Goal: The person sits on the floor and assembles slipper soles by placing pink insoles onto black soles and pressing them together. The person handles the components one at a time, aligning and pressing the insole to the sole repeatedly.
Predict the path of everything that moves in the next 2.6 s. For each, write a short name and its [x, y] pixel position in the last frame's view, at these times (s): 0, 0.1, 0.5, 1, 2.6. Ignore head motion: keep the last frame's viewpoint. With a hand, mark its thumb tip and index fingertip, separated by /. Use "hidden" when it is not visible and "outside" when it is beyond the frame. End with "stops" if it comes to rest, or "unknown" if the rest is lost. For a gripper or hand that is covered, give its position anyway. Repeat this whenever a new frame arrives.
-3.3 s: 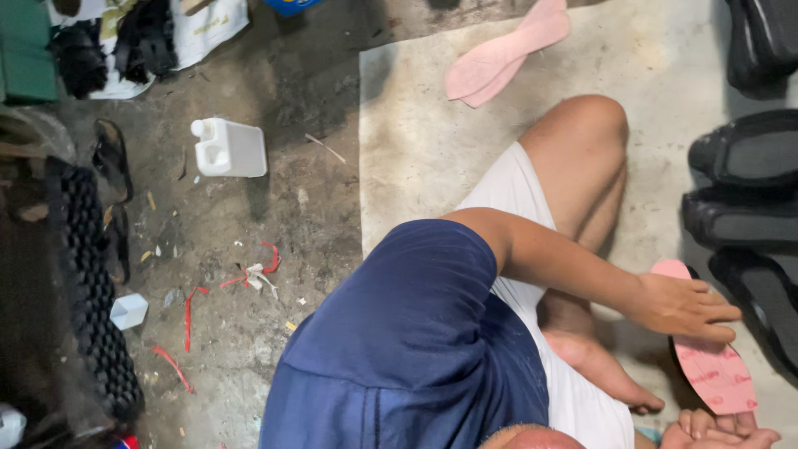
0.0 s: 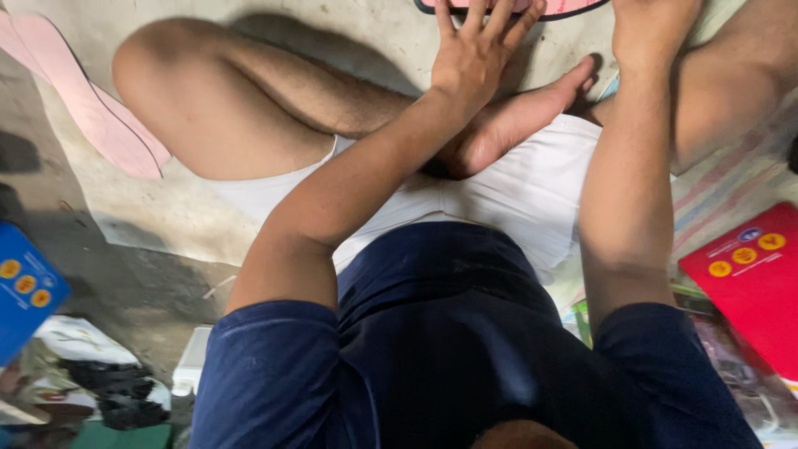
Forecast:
pink printed insole: [530, 5] [543, 1] outside outside [525, 8]
black slipper sole: [549, 17] [552, 14] [467, 5] [588, 1] [552, 40]
left hand: [496, 56]/[537, 1] [497, 54]/outside [506, 50]/outside [503, 49]/[510, 6] [503, 71]/[555, 15]

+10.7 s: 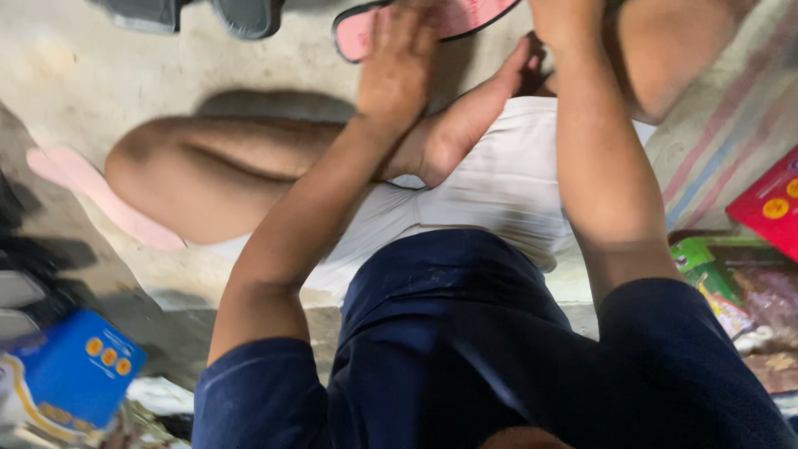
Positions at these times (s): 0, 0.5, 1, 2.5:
pink printed insole: [443, 17] [433, 20] [415, 26] [402, 22]
black slipper sole: [451, 37] [445, 33] [450, 35] [396, 50]
left hand: [425, 54]/[431, 18] [425, 70]/[428, 15] [424, 79]/[432, 18] [431, 70]/[442, 10]

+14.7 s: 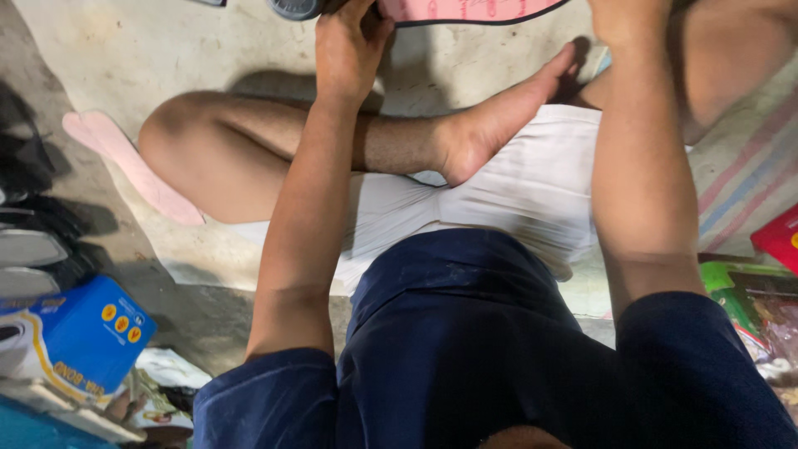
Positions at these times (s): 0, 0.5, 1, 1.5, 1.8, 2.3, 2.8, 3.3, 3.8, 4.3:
pink printed insole: [468, 9] outside outside outside outside outside outside outside outside outside
black slipper sole: [468, 22] [473, 20] [514, 6] outside outside outside [440, 11] [485, 12] stops
left hand: [389, 23]/[378, 1] [496, 81]/outside [501, 72]/outside [490, 19]/outside [490, 17]/outside [488, 50]/outside [498, 48]/outside [495, 53]/outside [503, 60]/outside [494, 59]/outside

